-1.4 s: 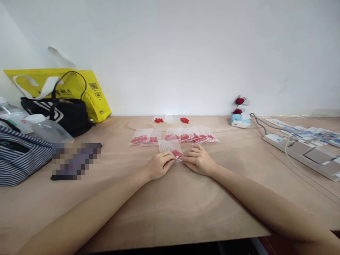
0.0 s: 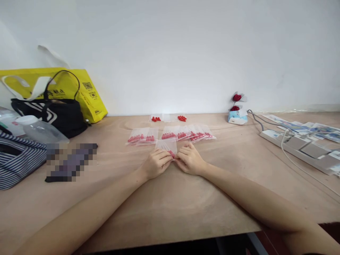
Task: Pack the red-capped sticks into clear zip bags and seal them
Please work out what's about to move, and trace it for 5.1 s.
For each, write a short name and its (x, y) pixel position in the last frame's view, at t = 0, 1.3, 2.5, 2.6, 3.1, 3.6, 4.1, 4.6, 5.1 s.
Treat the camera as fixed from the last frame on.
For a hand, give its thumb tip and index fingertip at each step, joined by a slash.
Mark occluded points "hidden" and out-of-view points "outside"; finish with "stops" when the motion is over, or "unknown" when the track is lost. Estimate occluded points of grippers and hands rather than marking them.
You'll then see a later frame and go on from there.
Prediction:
clear zip bag of red-capped sticks: (168, 149) (164, 150) (165, 135) stops
clear zip bag of red-capped sticks: (136, 137) (138, 136) (168, 154) (167, 154) (166, 154) (168, 155) (167, 153) (170, 150) (170, 151)
left hand: (172, 159)/(174, 161) (134, 144)/(139, 136) (169, 169)/(172, 161) (163, 171)/(167, 164) (162, 163)/(164, 165) (160, 168)/(164, 164) (161, 163)/(165, 164) (177, 161)/(178, 161) (176, 161)/(180, 161)
right hand: (175, 159)/(176, 161) (179, 153)/(179, 154) (181, 166)/(178, 162) (180, 168)/(178, 164) (178, 167)/(172, 161) (182, 159)/(179, 160) (184, 156)/(183, 158) (183, 156)/(182, 156) (182, 158)/(181, 158)

